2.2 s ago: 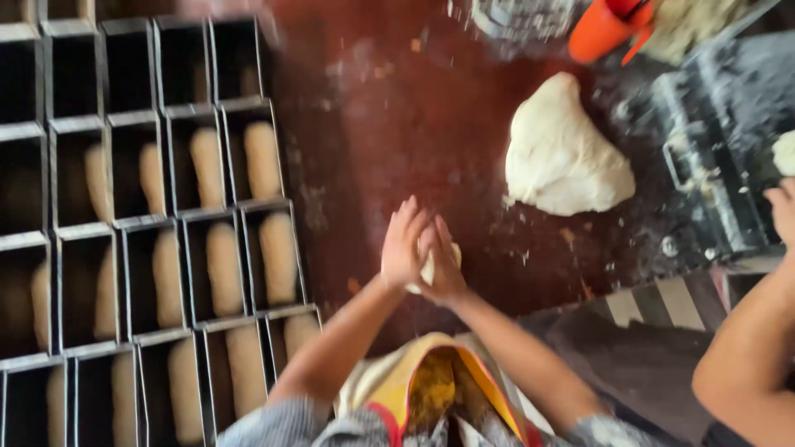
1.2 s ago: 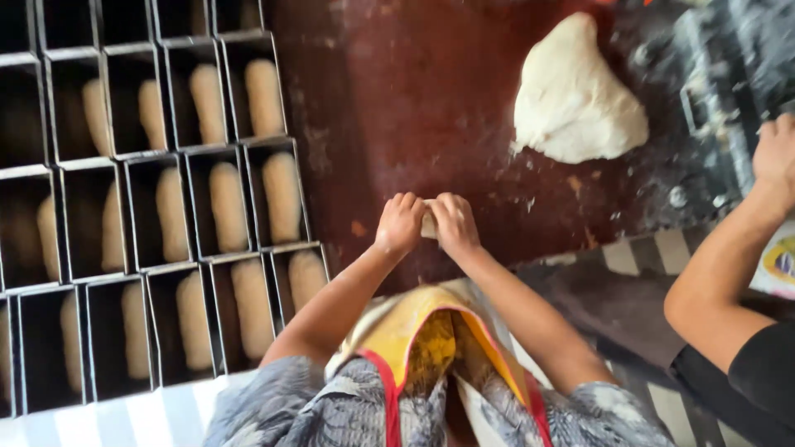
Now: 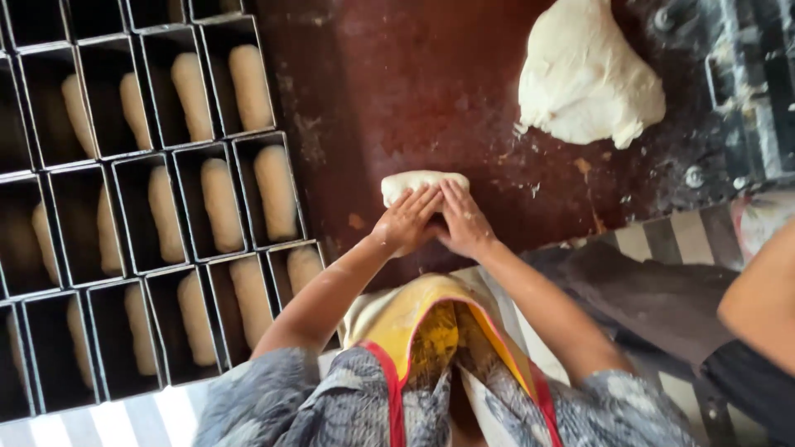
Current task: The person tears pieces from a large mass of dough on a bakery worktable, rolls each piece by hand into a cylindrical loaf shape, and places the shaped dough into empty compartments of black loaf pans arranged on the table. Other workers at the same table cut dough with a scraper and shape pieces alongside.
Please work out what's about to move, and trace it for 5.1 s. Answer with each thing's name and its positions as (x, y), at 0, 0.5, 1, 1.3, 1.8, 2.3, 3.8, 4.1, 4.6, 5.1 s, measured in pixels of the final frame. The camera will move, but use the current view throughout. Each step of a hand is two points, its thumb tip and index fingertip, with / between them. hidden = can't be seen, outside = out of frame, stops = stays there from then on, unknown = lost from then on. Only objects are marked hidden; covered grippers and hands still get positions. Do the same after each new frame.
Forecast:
white dough piece: (425, 187) (429, 185) (426, 202) (424, 189) (417, 214) (418, 174) (405, 142) (432, 180) (409, 177) (401, 160)
left hand: (439, 232)/(440, 194) (437, 221)/(437, 189) (421, 260)/(425, 217) (425, 242)/(431, 206) (432, 218)/(430, 194) (424, 164)/(413, 147) (378, 177)/(363, 143) (386, 194)/(384, 175) (412, 180)/(396, 153) (389, 168)/(374, 144)
right hand: (433, 226)/(442, 193) (441, 213)/(445, 189) (429, 254)/(432, 214) (435, 240)/(431, 203) (438, 181)/(439, 162) (430, 164)/(426, 141) (462, 145)/(468, 122) (480, 180)/(477, 170) (418, 184)/(415, 152) (426, 170)/(420, 145)

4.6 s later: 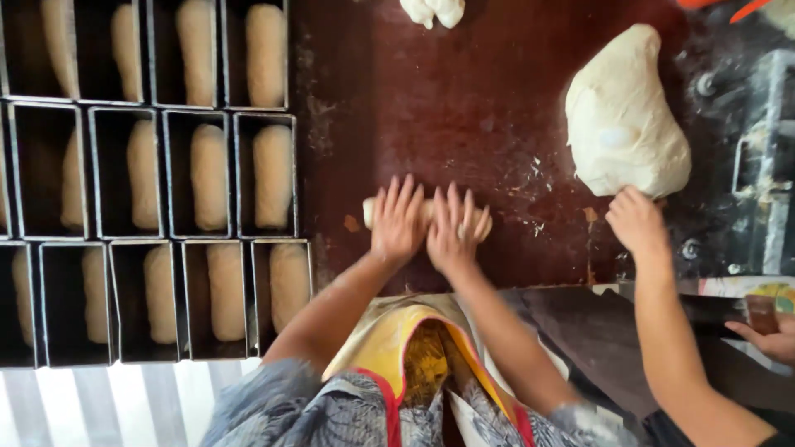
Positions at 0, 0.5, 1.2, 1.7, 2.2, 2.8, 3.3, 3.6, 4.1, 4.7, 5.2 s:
white dough piece: (427, 217) (422, 199) (427, 203) (427, 240) (73, 443) (17, 82) stops
white dough piece: hidden hidden hidden hidden hidden hidden hidden hidden (428, 188) (428, 188) (438, 201)
left hand: (429, 218)/(419, 186) (408, 199)/(398, 170) (390, 226)/(378, 203) (380, 268)/(374, 251) (51, 370)/(13, 360) (68, 105)/(43, 102) (272, 321)/(276, 316) (322, 368)/(326, 364) (425, 411)/(429, 403) (387, 188)/(389, 184) (444, 191)/(437, 191)
right hand: (433, 221)/(439, 190) (445, 208)/(445, 181) (482, 219)/(487, 198) (477, 224)/(473, 216) (392, 296)/(383, 280) (438, 322)/(438, 309) (391, 324)/(390, 311) (404, 349)/(403, 335) (471, 379)/(468, 365) (475, 353)/(473, 341) (531, 251)/(538, 234)

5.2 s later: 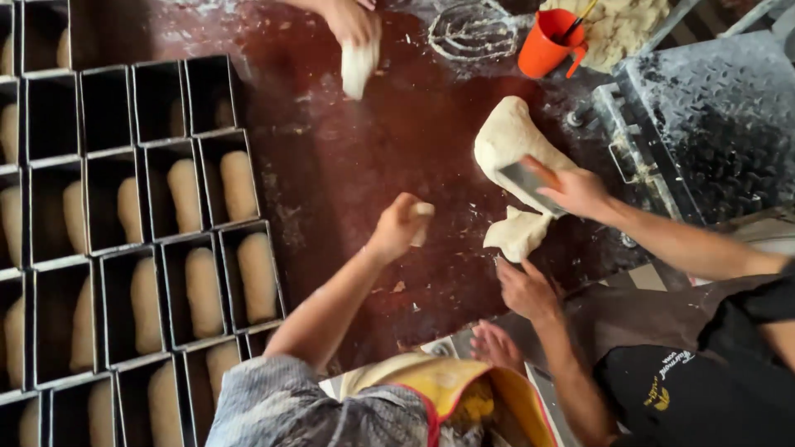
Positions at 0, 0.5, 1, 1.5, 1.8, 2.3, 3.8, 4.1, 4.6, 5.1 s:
white dough piece: (420, 221) (476, 316) (448, 308) (428, 291) (427, 278) (421, 272) (428, 277) (420, 277) (429, 275) (439, 289)
left hand: (422, 212)/(416, 214) (433, 307)/(431, 293) (405, 298)/(401, 280) (429, 281)/(417, 257) (422, 260)/(411, 236) (371, 263)/(357, 249) (431, 249)/(414, 225) (374, 222)/(368, 210) (459, 252)/(443, 233) (445, 254)/(436, 233)
right hand: (512, 251)/(512, 236) (519, 314)/(513, 299) (475, 283)/(476, 265) (435, 280)/(430, 255) (430, 258)/(425, 232) (460, 258)/(473, 244) (468, 276)/(467, 266) (446, 283)/(444, 270) (405, 288)/(408, 249) (424, 298)/(440, 256)

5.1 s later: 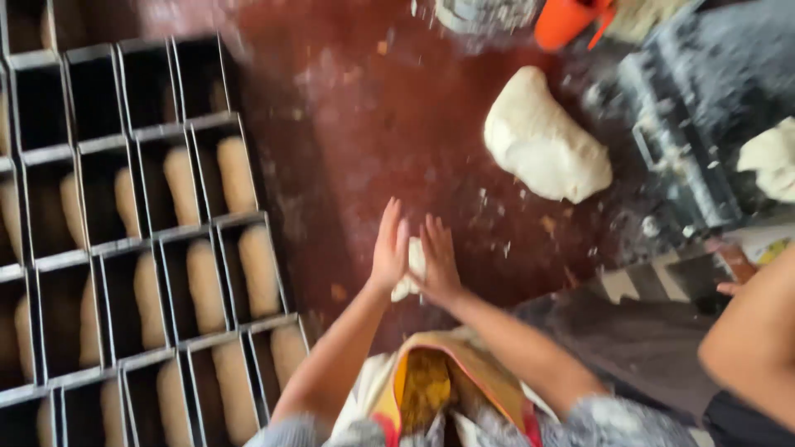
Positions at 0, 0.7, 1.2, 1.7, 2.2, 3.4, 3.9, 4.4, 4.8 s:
white dough piece: (411, 268) (409, 258) (401, 255) (394, 233) (406, 244) (409, 266) (411, 281) (394, 218) (403, 249)
left hand: (414, 232)/(407, 210) (395, 233)/(392, 220) (402, 291)/(401, 265) (414, 280)/(396, 243) (397, 248)/(393, 227) (408, 293)/(410, 276) (415, 281)/(414, 260) (393, 187)/(379, 169) (404, 257)/(392, 230)
right hand: (398, 277)/(413, 234) (417, 240)/(413, 221) (413, 292)/(410, 266) (406, 292)/(404, 243) (413, 241)/(409, 227) (425, 285)/(421, 278) (416, 278)/(414, 258) (394, 188)/(398, 166) (405, 260)/(403, 235)

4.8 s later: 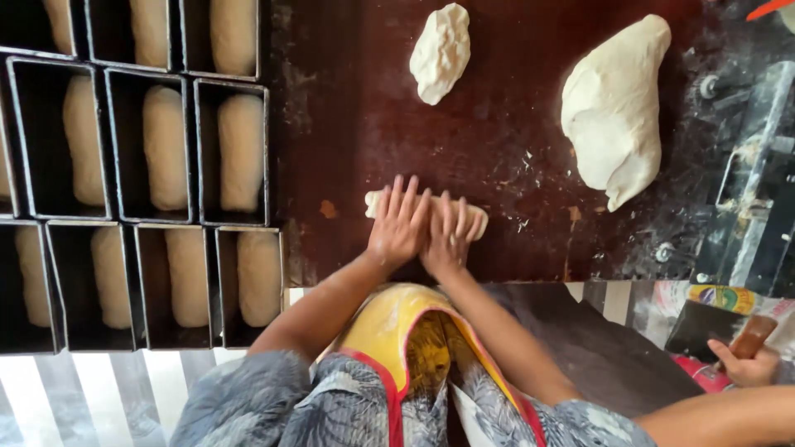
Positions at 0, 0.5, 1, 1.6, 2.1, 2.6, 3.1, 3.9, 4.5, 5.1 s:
white dough piece: (426, 214) (427, 165) (422, 131) (438, 177) (411, 218) (417, 151) (412, 170) (416, 184) (405, 197) (441, 215)
left hand: (423, 224)/(425, 190) (436, 165)/(430, 129) (431, 96)/(415, 44) (401, 174)/(384, 154) (373, 215)/(369, 196) (420, 115)/(409, 81) (410, 143)/(392, 102) (358, 203)/(357, 185) (393, 184)/(372, 156) (388, 249)/(378, 222)
right hand: (421, 224)/(432, 198) (445, 165)/(449, 133) (439, 98)/(464, 57) (477, 178)/(479, 175) (462, 220)/(472, 206) (438, 108)/(459, 76) (424, 147)/(431, 111) (462, 194)/(460, 182) (398, 184)/(394, 147) (497, 219)/(507, 207)

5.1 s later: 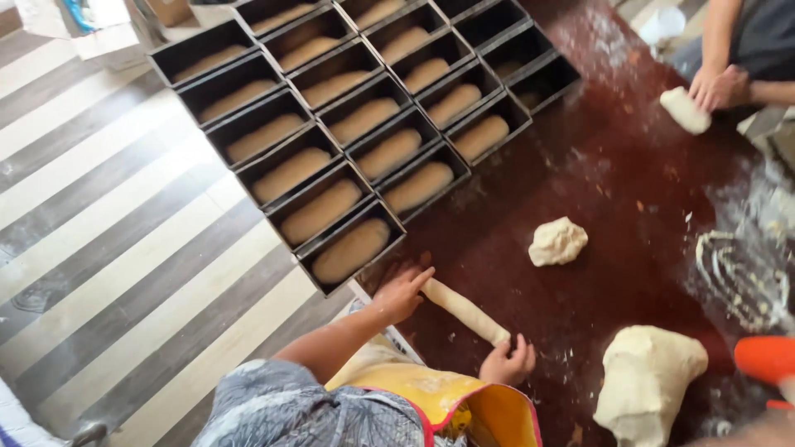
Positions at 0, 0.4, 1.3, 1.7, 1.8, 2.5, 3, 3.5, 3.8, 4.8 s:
white dough piece: (465, 312) (471, 338) outside outside outside outside outside outside outside hidden
white dough piece: (558, 242) (558, 242) (558, 242) (558, 242) (558, 242) (552, 215) (493, 330) (504, 307) (468, 309) (480, 293)
left hand: (423, 301)/(434, 275) (437, 332)/(442, 322) outside (301, 28)/(297, 12) (309, 48)/(308, 32) (404, 303)/(412, 295) (462, 305)/(463, 315) (503, 295)/(506, 278) (443, 274)/(443, 259) (454, 252)/(461, 234)
right hand: (509, 339)/(522, 334) (505, 350)/(505, 345) (425, 376)/(426, 364) (432, 358)/(434, 348) (438, 349)/(441, 339) (531, 216)/(547, 212) (509, 333)/(491, 307) (614, 382)/(592, 367) (517, 355)/(521, 350) (490, 308)/(509, 302)

